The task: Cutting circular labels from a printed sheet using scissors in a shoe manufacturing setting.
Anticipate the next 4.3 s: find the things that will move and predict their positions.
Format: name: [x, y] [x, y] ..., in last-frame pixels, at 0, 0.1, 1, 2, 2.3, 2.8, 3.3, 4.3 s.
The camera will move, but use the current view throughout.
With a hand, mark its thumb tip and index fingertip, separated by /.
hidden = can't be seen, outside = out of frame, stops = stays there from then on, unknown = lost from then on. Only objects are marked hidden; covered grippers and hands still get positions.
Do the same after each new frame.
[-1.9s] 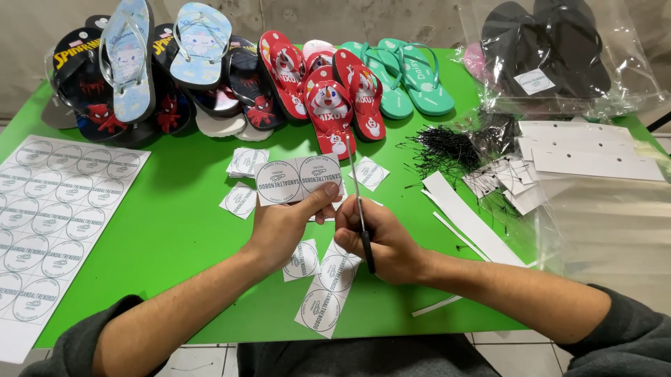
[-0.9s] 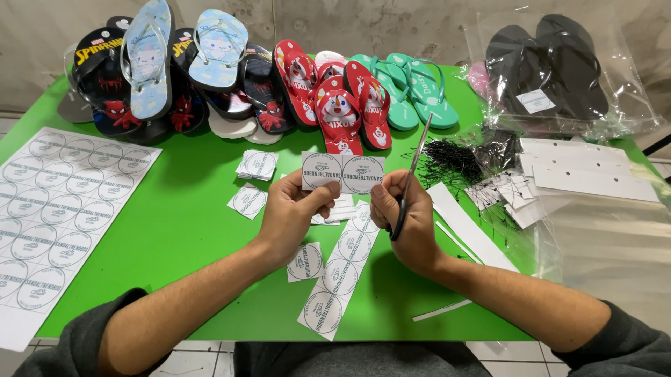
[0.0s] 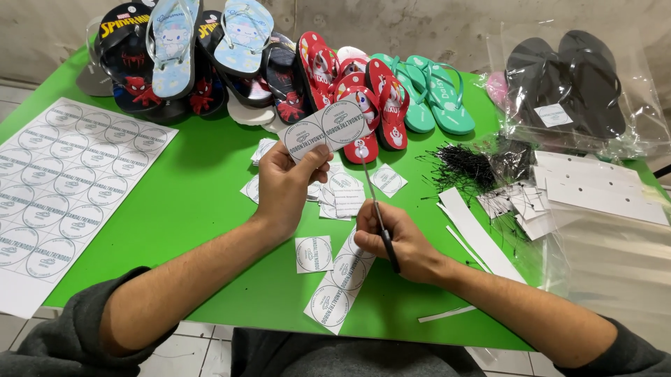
black-handled scissors: [381, 223] [371, 217] [368, 224] [370, 226] [367, 218] [366, 218] [368, 223] [369, 223]
short printed label piece: [324, 129] [325, 131] [336, 141] [343, 148] stops
left hand: [325, 149]/[321, 148] [327, 151]/[322, 150] [338, 159]/[328, 153] [345, 167]/[333, 161] [343, 169]/[332, 162] [341, 168]/[333, 164] [340, 169]/[337, 172] [340, 167]/[340, 175]
right hand: [354, 233]/[358, 233] [347, 243]/[355, 240] [345, 250]/[344, 245] [347, 247]/[347, 244] [348, 250]/[350, 245] [347, 250]/[349, 246] stops

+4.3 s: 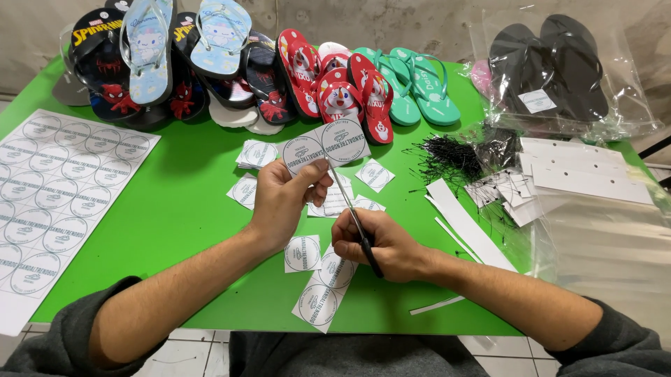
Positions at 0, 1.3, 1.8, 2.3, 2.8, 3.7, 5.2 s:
left hand: [323, 165]/[325, 173] [326, 169]/[326, 177] [325, 170]/[326, 177] [328, 172]/[329, 179] [328, 172]/[329, 179] [327, 174]/[328, 182] [334, 174]/[330, 187]

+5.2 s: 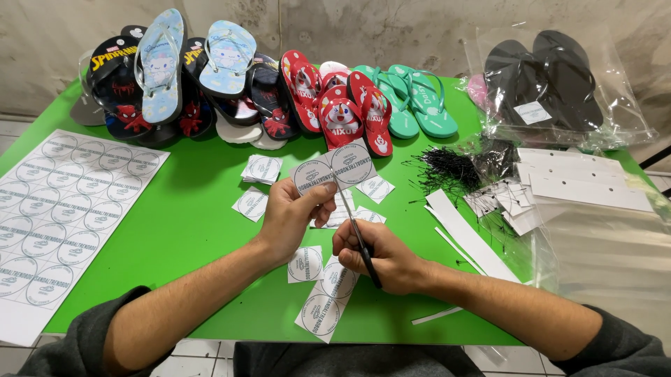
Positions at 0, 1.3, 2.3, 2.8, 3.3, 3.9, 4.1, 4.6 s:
left hand: [333, 187]/[330, 199] [321, 176]/[321, 186] [323, 180]/[322, 187] stops

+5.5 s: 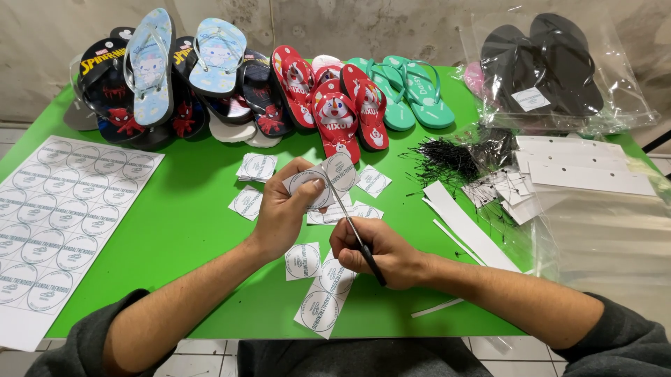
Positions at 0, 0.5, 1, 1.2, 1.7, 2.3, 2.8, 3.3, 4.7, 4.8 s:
black-handled scissors: [352, 226] [353, 227] [352, 226] [351, 225] [359, 213] [375, 198] [377, 199] stops
short printed label piece: [323, 180] [322, 181] [322, 180] [322, 180] [309, 184] [309, 190] hidden hidden hidden hidden
loose pile of cut labels: [329, 212] [329, 212] [329, 212] [329, 212] [329, 212] [329, 212] [335, 207] [330, 200] [324, 196] [324, 196]
left hand: [322, 182]/[325, 185] [323, 179]/[327, 184] [324, 181]/[328, 185] [323, 179]/[328, 184] [321, 176]/[325, 183] [318, 190]/[315, 181] [343, 226]/[343, 191] [331, 183]/[341, 177] [317, 169]/[313, 173] [311, 170]/[310, 169]
right hand: [335, 249]/[334, 252] [335, 249]/[335, 255] [337, 250]/[333, 255] [337, 249]/[334, 254] [340, 226]/[338, 234] [351, 205]/[351, 210] [352, 204]/[354, 209] [351, 203]/[353, 208] stops

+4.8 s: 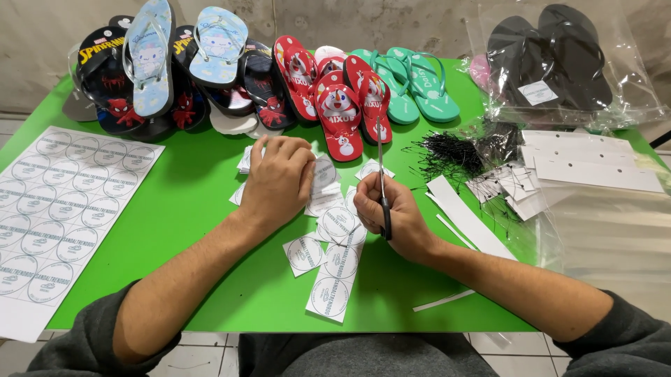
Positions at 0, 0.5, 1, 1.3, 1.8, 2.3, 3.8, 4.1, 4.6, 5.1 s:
black-handled scissors: [382, 188] [384, 188] [383, 187] [383, 187] [383, 186] [385, 186] [380, 189] [389, 183] [387, 183] [409, 171]
strip of four round labels: [340, 260] [340, 260] [340, 260] [340, 260] [340, 260] [340, 260] [330, 260] [329, 254] [328, 253] [343, 237]
loose pile of cut labels: [325, 188] [332, 200] [334, 201] [336, 201] [335, 191] [339, 197] [304, 174] stops
left hand: [312, 163]/[311, 162] [334, 207]/[343, 195] [330, 208]/[338, 188] [338, 204]/[332, 192] [337, 185]/[347, 165] [321, 219]/[338, 203] [342, 209]/[337, 205] [351, 234]/[342, 216] [344, 209]/[336, 203] [366, 253]/[354, 216]
right hand: [357, 195]/[358, 197] [358, 194]/[360, 197] [357, 194]/[359, 196] [357, 194]/[359, 197] [357, 193]/[359, 196] [358, 191]/[360, 195] [355, 189]/[356, 198] [362, 182]/[365, 187] [360, 184]/[363, 189] [381, 167]/[386, 171]

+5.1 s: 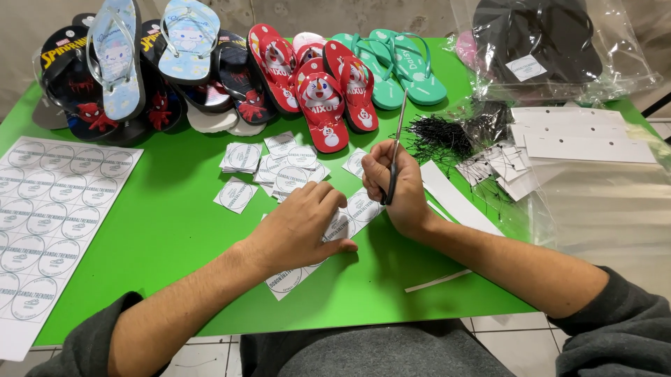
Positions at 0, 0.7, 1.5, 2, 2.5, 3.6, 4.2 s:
black-handled scissors: [395, 157] [387, 163] [389, 163] [403, 146] [400, 151] [394, 198] [384, 206]
strip of four round labels: [330, 230] [332, 226] [331, 233] [337, 247] [325, 229] [294, 201] [288, 197]
left hand: [356, 245]/[342, 207] [350, 236]/[344, 206] [353, 237]/[346, 202] [355, 233]/[345, 192] [339, 232]/[344, 226] [311, 193]/[321, 186] [311, 182]/[313, 192]
right hand: [366, 155]/[371, 159] [356, 167]/[361, 170] [360, 167]/[363, 176] [372, 151]/[374, 160] [369, 162]/[376, 165] [390, 227]/[403, 230] [382, 234]/[398, 240]

